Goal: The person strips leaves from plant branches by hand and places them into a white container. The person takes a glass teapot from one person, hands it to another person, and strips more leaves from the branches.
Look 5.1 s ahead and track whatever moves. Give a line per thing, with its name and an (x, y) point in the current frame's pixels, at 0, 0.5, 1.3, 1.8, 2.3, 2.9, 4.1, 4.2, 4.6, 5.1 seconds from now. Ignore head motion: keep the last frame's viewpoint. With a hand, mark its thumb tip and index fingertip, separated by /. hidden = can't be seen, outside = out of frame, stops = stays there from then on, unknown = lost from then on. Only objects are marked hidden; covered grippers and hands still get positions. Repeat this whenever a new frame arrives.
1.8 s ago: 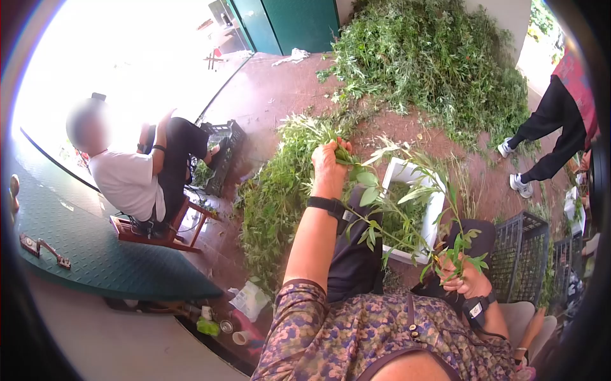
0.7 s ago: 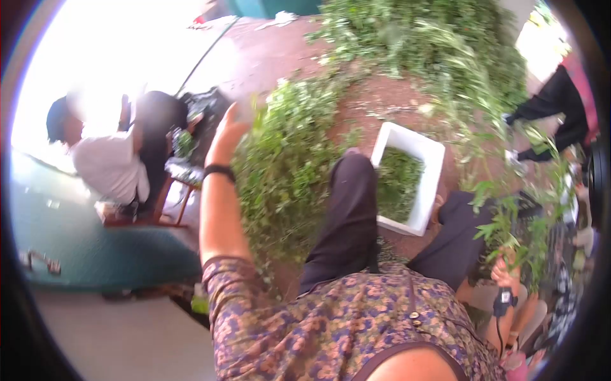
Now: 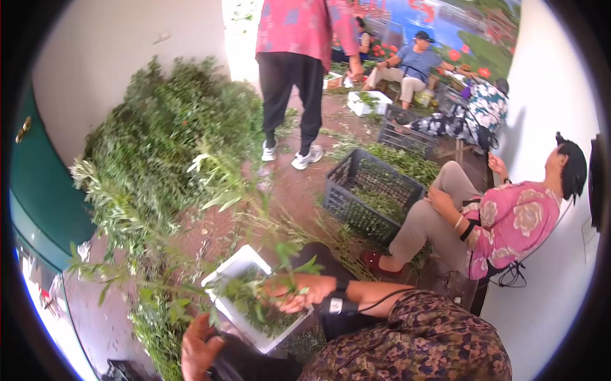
long leafy plant branch: (196, 243) (178, 283) (197, 316) (173, 283) (198, 268) (188, 248) (176, 272) (172, 272) (193, 256) (184, 263)
left hand: (222, 339)/(210, 315) (252, 321)/(238, 299) (251, 315)/(236, 300) (269, 317)/(244, 299) (275, 305)/(258, 289) (265, 306)/(246, 294) (265, 315)/(235, 297) (257, 321)/(226, 304) (230, 336)/(216, 326) (254, 336)/(233, 325)
right hand: (271, 288)/(289, 297) (274, 318)/(270, 322) (306, 267)/(298, 278) (328, 284)/(318, 263) (325, 297)/(322, 295) (322, 299)/(325, 298) (295, 314)/(300, 317) (288, 313)/(295, 321) (279, 310)/(284, 327) (275, 328)/(278, 330)

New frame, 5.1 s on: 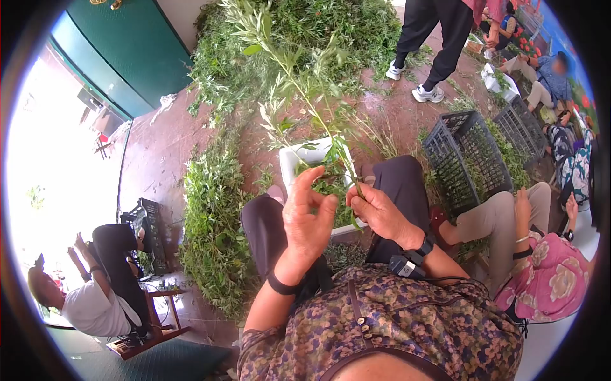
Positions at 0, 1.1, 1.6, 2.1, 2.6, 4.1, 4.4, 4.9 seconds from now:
long leafy plant branch: (301, 95) (266, 95) (265, 99) (274, 97) (266, 92) (294, 63) (277, 58) (291, 77)
left hand: (328, 195)/(318, 171) (346, 193)/(319, 149) (336, 184)/(329, 170) (342, 202)/(342, 199) (347, 200)/(344, 177) (312, 182)/(315, 177) (293, 153)/(292, 152) (295, 133)/(288, 128)
right hand: (351, 200)/(351, 204) (359, 200)/(364, 201) (359, 204)/(362, 204) (356, 196)/(356, 201) (361, 200)/(362, 205) (309, 123)/(304, 126) (297, 125)/(294, 129) (309, 120)/(307, 126)

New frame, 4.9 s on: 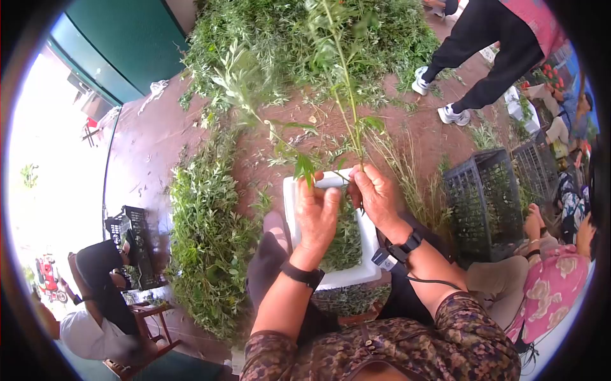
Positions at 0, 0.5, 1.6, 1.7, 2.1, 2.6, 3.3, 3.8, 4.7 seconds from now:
long leafy plant branch: (334, 95) (328, 90) (348, 89) (335, 86) (353, 99) (423, 80) (381, 188) (343, 271) (277, 321)
left hand: (332, 187)/(321, 175) (369, 187)/(336, 148) (367, 217)/(364, 206) (368, 220)/(360, 202) (384, 220)/(368, 188) (378, 279)/(374, 272) (390, 316)/(390, 298) (399, 334)/(396, 324) unknown
right hand: (357, 173)/(350, 178) (369, 164)/(364, 169) (386, 133)/(375, 146) (383, 135)/(371, 145) (391, 167)/(373, 169) (437, 200)/(421, 207) (450, 325)/(435, 336) (411, 345)/(397, 354) (405, 338)/(389, 341)

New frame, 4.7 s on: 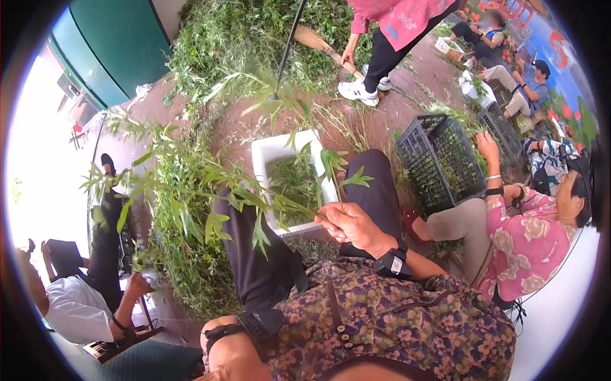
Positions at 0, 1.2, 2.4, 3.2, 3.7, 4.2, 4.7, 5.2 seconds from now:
long leafy plant branch: (224, 181) (236, 147) (246, 130) (291, 136) (274, 151) (263, 162) (251, 129) (323, 24)
left hand: outside (289, 203)/(278, 191) (305, 199)/(307, 200) (286, 181)/(289, 177) (240, 159)/(250, 149) (224, 152)/(240, 148) (240, 150)/(247, 136) (262, 109)/(263, 100)
right hand: (329, 210)/(319, 221) (328, 206)/(319, 213) (331, 196)/(320, 217) (346, 191)/(341, 204) (349, 206)/(347, 218) (342, 210)/(344, 221) (339, 206)/(335, 214) (333, 101)/(340, 110)

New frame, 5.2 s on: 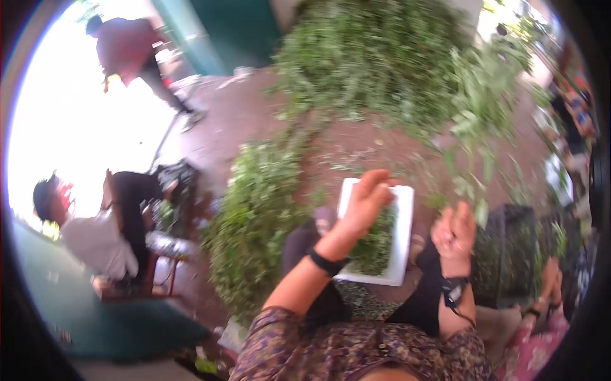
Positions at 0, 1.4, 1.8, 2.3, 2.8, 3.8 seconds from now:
long leafy plant branch: (477, 119) (418, 110) (412, 114) (384, 108) (392, 108) (351, 92)
left hand: (386, 186)/(390, 173) (395, 157)/(397, 150) (387, 156)/(388, 151) (376, 153)/(375, 153) (349, 141)/(353, 137) (355, 162)/(353, 162)
right hand: (459, 215)/(459, 223) (408, 169)/(409, 167) (409, 169)/(404, 173) (404, 173)/(400, 176) (396, 172)/(394, 177) (385, 180)/(384, 178)

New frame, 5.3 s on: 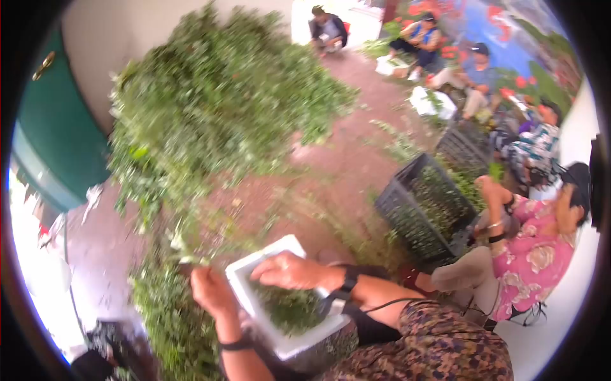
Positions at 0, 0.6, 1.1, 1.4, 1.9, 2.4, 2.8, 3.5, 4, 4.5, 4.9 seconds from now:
long leafy plant branch: (196, 200) (194, 217) (192, 241) (231, 243) (228, 242) (226, 246) (194, 235) (238, 248) (236, 257) (242, 263) (235, 259)
left hand: (210, 272)/(210, 269) (206, 269)/(202, 260) (209, 271)/(210, 273) (212, 272)/(214, 271) (259, 287)/(257, 281) (256, 294)/(256, 293) (236, 273)/(237, 260) (279, 280)/(278, 280) (250, 278)/(243, 266) outside (241, 272)/(236, 259)
right hand: (262, 278)/(253, 277) (271, 276)/(262, 281) (271, 282)/(267, 294) (293, 278)/(286, 287) (279, 276)/(277, 282) (278, 280)/(276, 285) (269, 286)/(272, 289) (258, 263)/(256, 264) (256, 270)/(256, 272) (259, 272)/(257, 271) (264, 270)/(260, 274)

